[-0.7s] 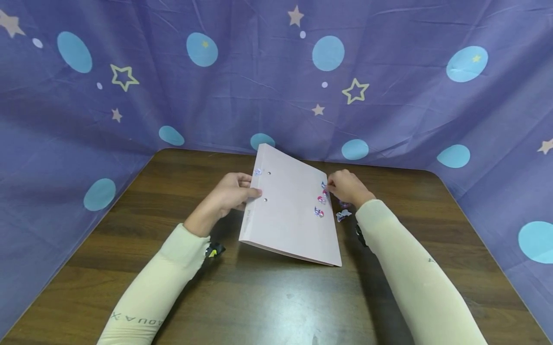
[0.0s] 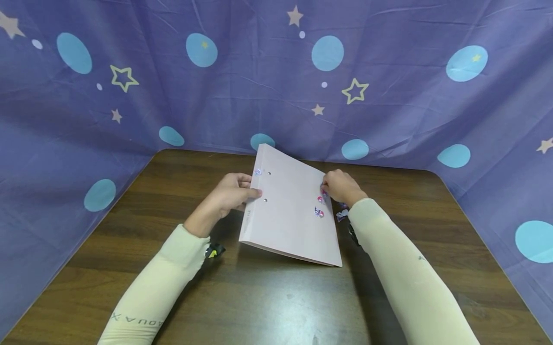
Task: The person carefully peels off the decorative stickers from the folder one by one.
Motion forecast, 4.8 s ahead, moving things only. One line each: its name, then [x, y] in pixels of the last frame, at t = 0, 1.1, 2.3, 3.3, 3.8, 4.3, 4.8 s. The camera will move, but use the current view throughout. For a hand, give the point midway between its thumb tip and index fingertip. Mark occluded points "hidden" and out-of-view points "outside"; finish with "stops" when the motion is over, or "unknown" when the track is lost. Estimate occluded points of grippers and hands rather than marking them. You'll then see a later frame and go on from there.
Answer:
dark blue cartoon sticker: [324, 187] [324, 186] [342, 185] hidden hidden hidden hidden
right hand: [317, 189] [321, 186] [343, 184] [345, 195] [339, 197] [323, 191] [319, 191]

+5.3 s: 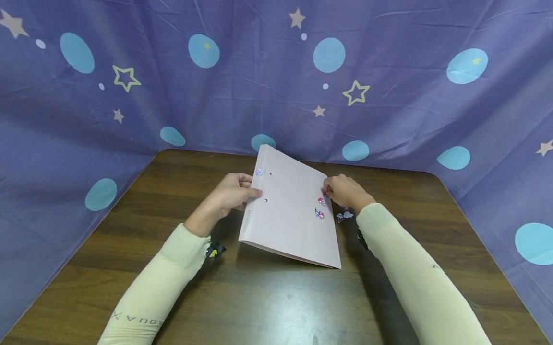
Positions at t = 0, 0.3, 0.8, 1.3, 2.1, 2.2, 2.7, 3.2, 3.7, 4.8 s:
small pink cartoon sticker: [325, 193] [325, 193] [328, 195] [337, 197] [336, 197] [336, 197] hidden hidden hidden hidden
pink and white cartoon sticker: [321, 201] [321, 201] [321, 201] [321, 201] [321, 201] [321, 201] [321, 201] [322, 201] [322, 200] [336, 195]
right hand: [320, 193] [321, 193] [327, 195] [338, 198] [335, 199] [331, 199] [321, 203] [321, 205] [320, 203] [336, 195]

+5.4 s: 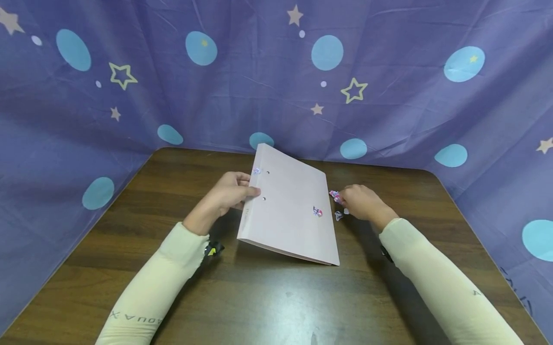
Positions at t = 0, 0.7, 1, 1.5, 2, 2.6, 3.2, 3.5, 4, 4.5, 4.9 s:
purple and pink cartoon sticker: [318, 211] [318, 211] [318, 211] [316, 209] [314, 210] [314, 209] [315, 208] [317, 206] [327, 202] [345, 195] [344, 200]
right hand: [341, 203] [331, 204] [319, 208] [311, 214] [315, 213] [312, 212] [314, 210] [317, 208] [327, 201] [345, 197] [342, 202]

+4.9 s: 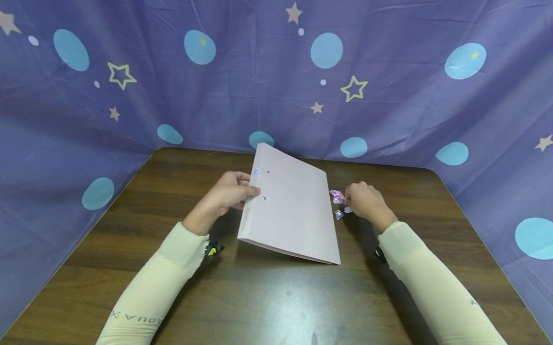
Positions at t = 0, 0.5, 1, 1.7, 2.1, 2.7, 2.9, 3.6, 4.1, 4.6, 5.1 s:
light blue cartoon sticker: [257, 172] [257, 172] [257, 172] [257, 172] [257, 172] [257, 172] [257, 172] [269, 149] [267, 150] [288, 142] [340, 174]
left hand: [252, 186] [252, 187] [253, 185] [255, 170] [264, 167] [261, 171] stops
right hand: [342, 202] [336, 202] [310, 195] [287, 194] [283, 189] [274, 161] [272, 154] [267, 150] [268, 149] [291, 141] [339, 174]

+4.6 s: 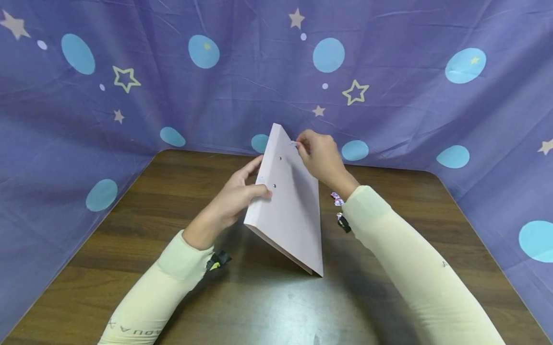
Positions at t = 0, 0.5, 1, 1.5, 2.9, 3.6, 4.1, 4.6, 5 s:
pale pink folder: [287, 201] [287, 202] [286, 202] [287, 202] [299, 198] [309, 197] [318, 193] [317, 191] [307, 187]
light blue cartoon sticker: [293, 144] [342, 176] [344, 196] hidden hidden hidden hidden hidden hidden
left hand: [263, 174] [263, 174] [262, 175] [262, 175] [279, 170] [284, 151] [290, 162] [280, 187] [261, 192]
right hand: [293, 144] [341, 176] [343, 198] [343, 206] [289, 161] [289, 161] [314, 158] [335, 153] [335, 162]

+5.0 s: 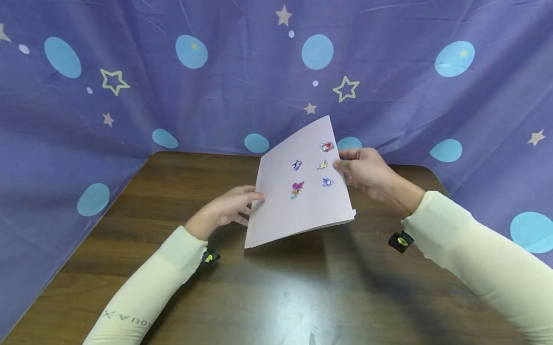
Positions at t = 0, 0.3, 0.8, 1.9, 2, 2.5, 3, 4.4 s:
pale pink folder: [299, 186] [291, 187] [281, 194] [271, 202] stops
left hand: [254, 192] [249, 192] [238, 187] stops
right hand: [327, 160] [326, 168] [317, 191] [306, 208] [304, 210] [301, 221] [307, 224] [309, 220]

